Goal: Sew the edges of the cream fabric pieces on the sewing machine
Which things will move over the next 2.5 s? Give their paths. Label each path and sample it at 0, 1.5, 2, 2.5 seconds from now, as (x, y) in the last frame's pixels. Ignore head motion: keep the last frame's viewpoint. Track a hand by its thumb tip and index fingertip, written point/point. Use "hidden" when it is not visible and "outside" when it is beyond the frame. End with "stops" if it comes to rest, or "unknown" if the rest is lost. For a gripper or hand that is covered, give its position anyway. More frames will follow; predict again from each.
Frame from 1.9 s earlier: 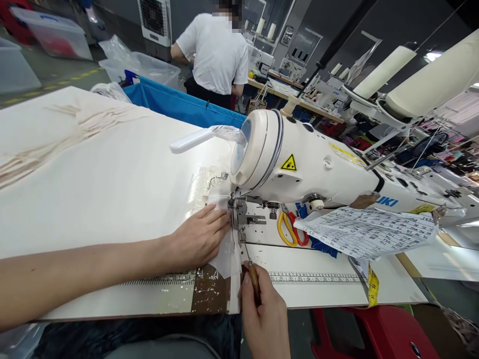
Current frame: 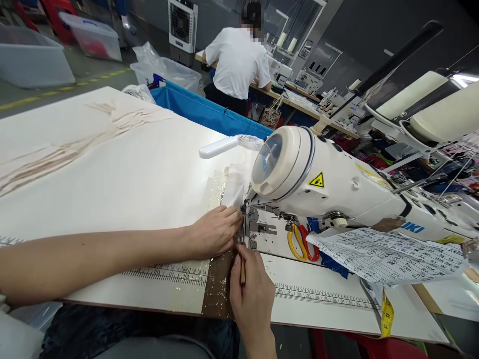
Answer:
wooden-handled awl: (243, 259) hidden hidden (196, 236)
cream fabric piece: (234, 194) (225, 182) stops
left hand: (234, 234)/(241, 224) outside outside (75, 208)/(95, 207)

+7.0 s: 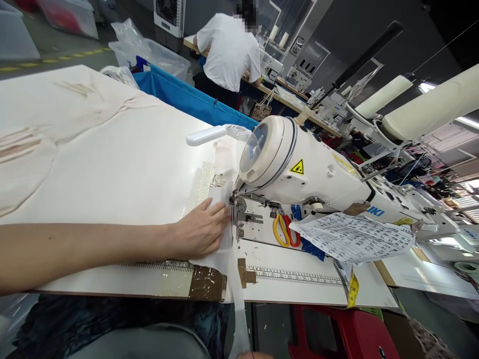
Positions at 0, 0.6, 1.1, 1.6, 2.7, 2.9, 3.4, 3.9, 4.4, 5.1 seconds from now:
wooden-handled awl: hidden hidden (248, 301) (234, 295) (238, 289) (240, 282) (238, 281) (227, 283) (238, 232) (237, 230)
cream fabric piece: (227, 254) (231, 256) (232, 258) (218, 263) (222, 253) (225, 250) (225, 242) (214, 246) (222, 238) (221, 238)
left hand: (223, 234)/(228, 223) (224, 234)/(228, 223) (223, 229)/(228, 220) (221, 227)/(228, 216) (222, 231)/(230, 220) (222, 230)/(230, 219) (223, 217)/(228, 213) (227, 203)/(226, 207) stops

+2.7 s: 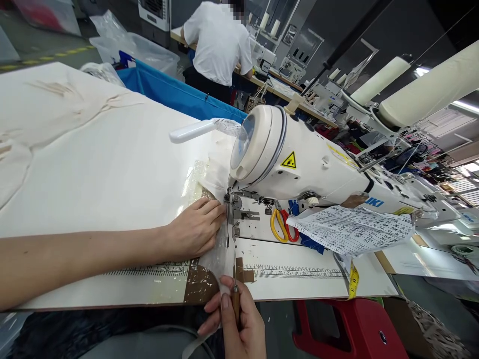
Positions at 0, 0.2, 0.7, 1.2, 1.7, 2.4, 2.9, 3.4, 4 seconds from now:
wooden-handled awl: (235, 291) (236, 284) (232, 284) (222, 286) (233, 231) (232, 230) stops
cream fabric piece: (218, 254) (220, 251) (220, 243) (209, 247) (216, 239) stops
left hand: (217, 231)/(225, 219) (217, 230)/(225, 218) (218, 217)/(223, 212) (221, 202)/(220, 206) (223, 204)/(222, 207) (224, 200)/(220, 204) (224, 200)/(221, 204) (226, 202)/(222, 203) (226, 199)/(218, 203)
right hand: (228, 288)/(219, 278) (228, 283)/(219, 272) (224, 281)/(211, 270) (224, 283)/(216, 261) (238, 238)/(231, 226) (237, 237)/(230, 224) stops

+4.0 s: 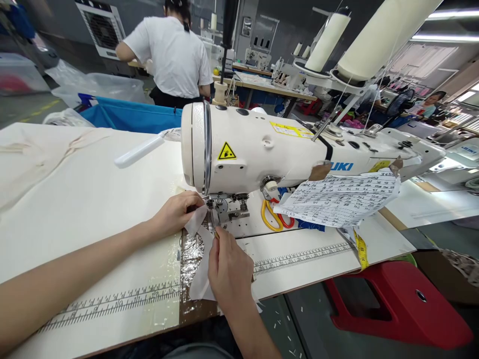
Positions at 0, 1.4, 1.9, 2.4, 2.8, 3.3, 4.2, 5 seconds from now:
wooden-handled awl: (216, 232) hidden hidden hidden (233, 283) (229, 264) (223, 250) (224, 257)
cream fabric piece: (204, 247) (213, 263) (222, 278) (217, 295) (210, 293) (207, 285) (202, 265) (201, 254)
left hand: (205, 206)/(200, 213) (194, 232)/(212, 225) (189, 229)/(211, 219) (198, 221)/(212, 217) (197, 223)/(213, 223) (198, 223)/(211, 222) (200, 229)/(209, 218) (199, 212)/(206, 216)

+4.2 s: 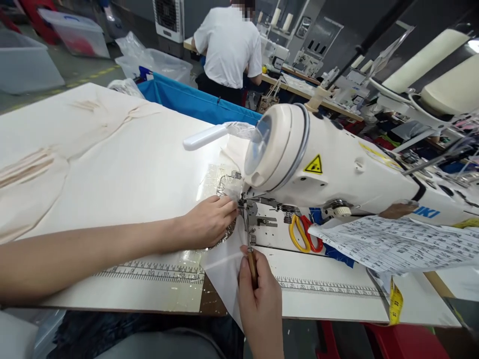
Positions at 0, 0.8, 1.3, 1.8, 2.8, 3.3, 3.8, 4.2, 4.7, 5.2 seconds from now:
wooden-handled awl: (251, 254) (255, 263) (248, 241) (247, 239) (248, 238) (246, 236) (246, 306) (247, 302) (248, 282) (245, 274)
cream fabric piece: (226, 261) (228, 251) (226, 241) (226, 240) (228, 238) (227, 244) (225, 275) (225, 276) (228, 272) (230, 274)
left hand: (229, 224)/(238, 216) (230, 207)/(236, 214) (234, 206)/(234, 213) (235, 207)/(234, 213) (239, 207)/(233, 211) (236, 208)/(239, 216) (230, 228)/(241, 219) (229, 228)/(240, 219) (231, 234)/(241, 217) (231, 247)/(242, 229)
right hand: (246, 260)/(240, 250) (245, 270)/(246, 252) (253, 250)/(245, 234) (254, 246)/(244, 232) (256, 247)/(246, 232) (255, 245)/(247, 231) (248, 320)/(236, 299) (248, 314)/(241, 287) (251, 295)/(244, 273) (249, 286)/(241, 264)

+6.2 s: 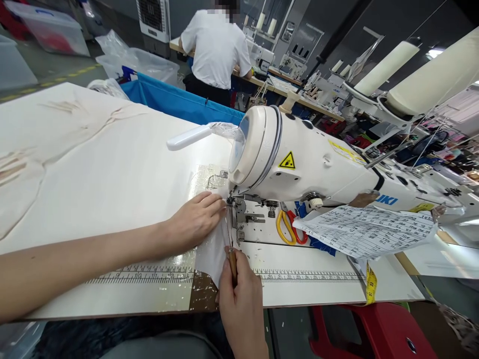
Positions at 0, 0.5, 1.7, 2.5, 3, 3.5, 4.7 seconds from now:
wooden-handled awl: (231, 254) (254, 273) (263, 274) (230, 253) (227, 247) (224, 238) (189, 228)
cream fabric piece: (213, 253) (224, 245) (218, 204) (215, 187) (216, 185) (217, 181) (197, 178)
left hand: (219, 218)/(227, 214) (223, 240)/(230, 224) (223, 244)/(232, 227) (222, 228)/(227, 218) (221, 228)/(227, 218) (219, 220)/(226, 210) (33, 253)/(77, 242)
right hand: (230, 260)/(223, 251) (247, 275)/(241, 264) (253, 273)/(248, 264) (226, 253)/(224, 239) (225, 245)/(223, 233) (224, 243)/(224, 231) (172, 234)/(183, 217)

